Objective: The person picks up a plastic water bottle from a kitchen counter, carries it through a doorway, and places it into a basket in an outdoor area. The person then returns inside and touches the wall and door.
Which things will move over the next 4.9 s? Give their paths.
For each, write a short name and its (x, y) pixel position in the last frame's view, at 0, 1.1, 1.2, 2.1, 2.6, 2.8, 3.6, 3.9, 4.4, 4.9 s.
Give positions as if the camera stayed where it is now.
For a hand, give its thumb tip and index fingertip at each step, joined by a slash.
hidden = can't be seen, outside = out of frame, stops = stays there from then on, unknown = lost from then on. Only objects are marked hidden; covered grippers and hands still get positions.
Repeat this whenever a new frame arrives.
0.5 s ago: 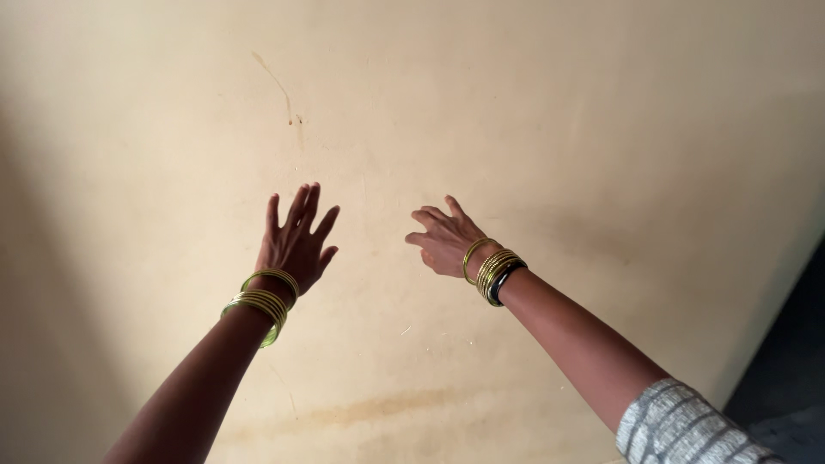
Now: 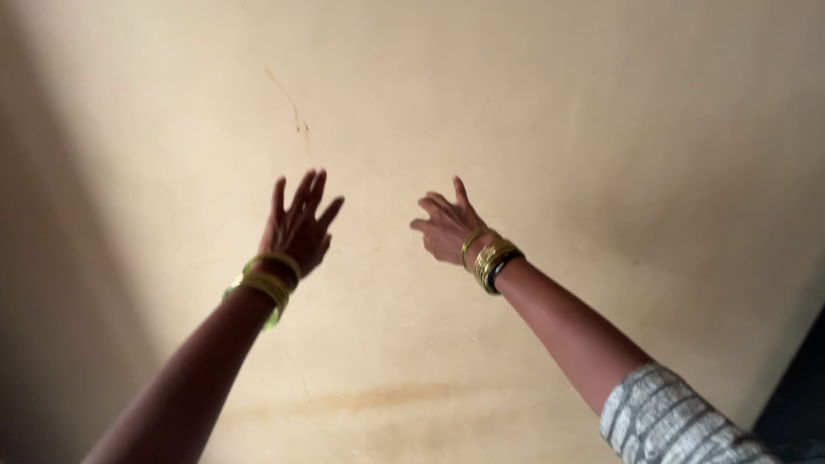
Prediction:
left hand: (333, 236)/(343, 194) (495, 229)/(500, 198) (509, 237)/(514, 207) (549, 253)/(550, 219) (588, 251)/(589, 217) (615, 238)/(615, 205) (739, 241)/(744, 206) (762, 268)/(762, 231) (810, 245)/(809, 209) outside
right hand: (434, 237)/(423, 228) (604, 221)/(591, 216) (612, 228)/(598, 221) (656, 242)/(640, 239) (705, 244)/(689, 243) (742, 229)/(725, 229) outside outside outside outside

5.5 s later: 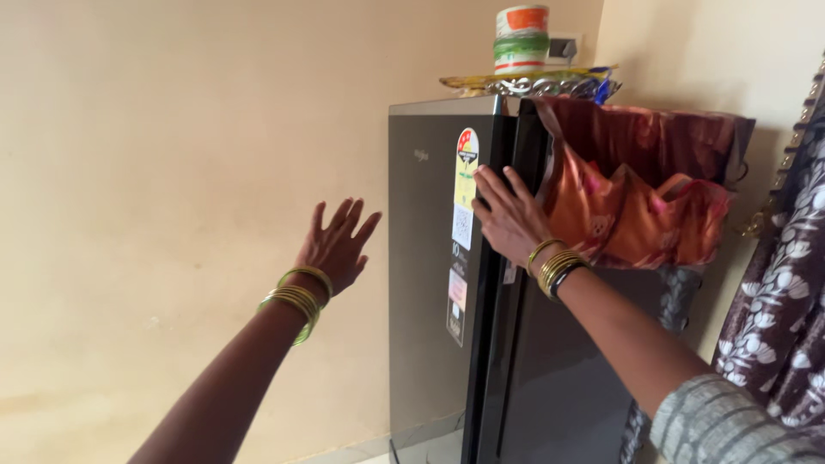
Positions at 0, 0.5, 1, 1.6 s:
left hand: (364, 257)/(375, 212) (377, 285)/(381, 234) (465, 293)/(468, 242) (528, 327)/(518, 293)
right hand: (482, 223)/(477, 200) (496, 253)/(496, 239) (582, 283)/(581, 274) (663, 300)/(658, 292)

